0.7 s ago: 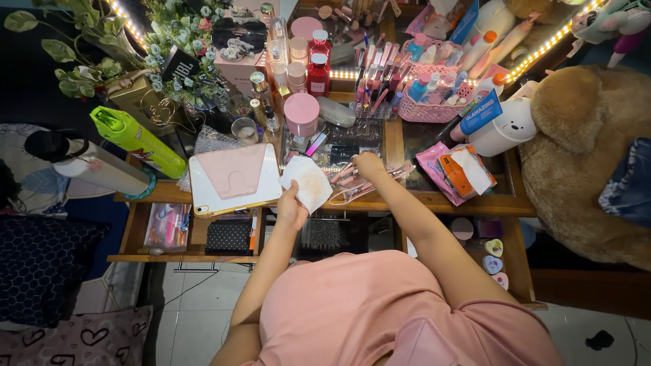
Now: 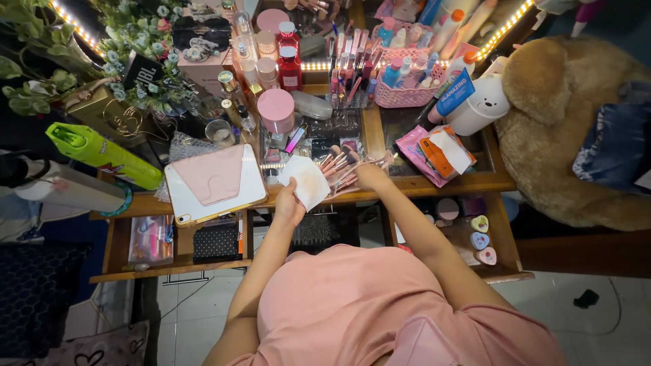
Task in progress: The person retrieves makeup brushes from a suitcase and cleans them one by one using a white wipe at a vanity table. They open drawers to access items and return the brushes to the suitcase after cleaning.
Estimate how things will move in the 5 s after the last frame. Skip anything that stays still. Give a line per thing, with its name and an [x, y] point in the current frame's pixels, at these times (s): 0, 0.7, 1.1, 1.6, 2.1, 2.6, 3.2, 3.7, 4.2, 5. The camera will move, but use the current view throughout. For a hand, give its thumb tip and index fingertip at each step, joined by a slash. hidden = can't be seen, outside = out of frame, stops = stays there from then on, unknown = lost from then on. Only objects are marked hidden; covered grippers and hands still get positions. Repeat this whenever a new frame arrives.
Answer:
white wipe with makeup stains: [306, 182] [300, 187] [304, 188] [311, 182] [318, 181] [317, 171] [314, 169] [319, 171] [321, 177] [321, 184]
slim pink makeup brush: hidden hidden [360, 163] [339, 176] [341, 177] [342, 188] [334, 190] [340, 178] [343, 182] [340, 172]
left hand: [291, 177]/[304, 173] [287, 183]/[299, 178] [290, 183]/[303, 178] [301, 180]/[311, 175] [310, 182]/[324, 184] [313, 178]/[325, 180] [306, 174]/[321, 175] [311, 174]/[325, 174] [309, 176]/[328, 171] [312, 181]/[326, 175]
right hand: [358, 183]/[358, 177] [362, 188]/[360, 186] [366, 176]/[365, 173] [345, 177]/[342, 173] [341, 183]/[340, 175] [338, 192]/[336, 189] [330, 191]/[329, 185] [338, 184]/[333, 186] [340, 186]/[339, 190] [334, 172]/[331, 173]

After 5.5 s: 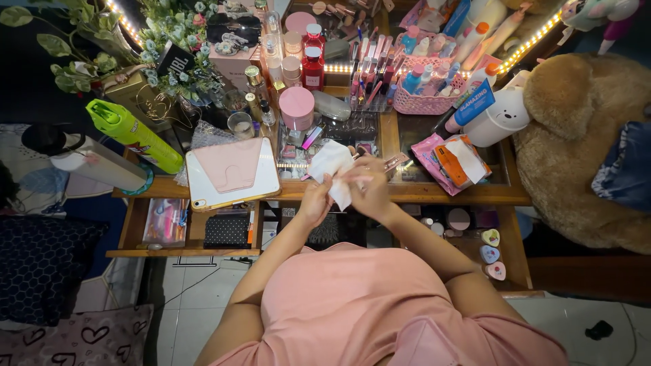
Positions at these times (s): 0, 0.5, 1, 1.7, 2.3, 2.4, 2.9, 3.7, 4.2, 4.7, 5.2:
slim pink makeup brush: [353, 178] [352, 183] [362, 167] [354, 181] [356, 180] [356, 177] [357, 179] [359, 177] [348, 186] [359, 169] [377, 147]
right hand: [348, 179]/[344, 180] [342, 183]/[343, 182] [357, 166]/[356, 166] [349, 179]/[347, 181] [348, 181]/[348, 182] [350, 178]/[349, 177] [350, 180]/[349, 181] [348, 179]/[349, 182] [341, 187]/[341, 186] [352, 167]/[353, 174] [370, 149]/[371, 147]

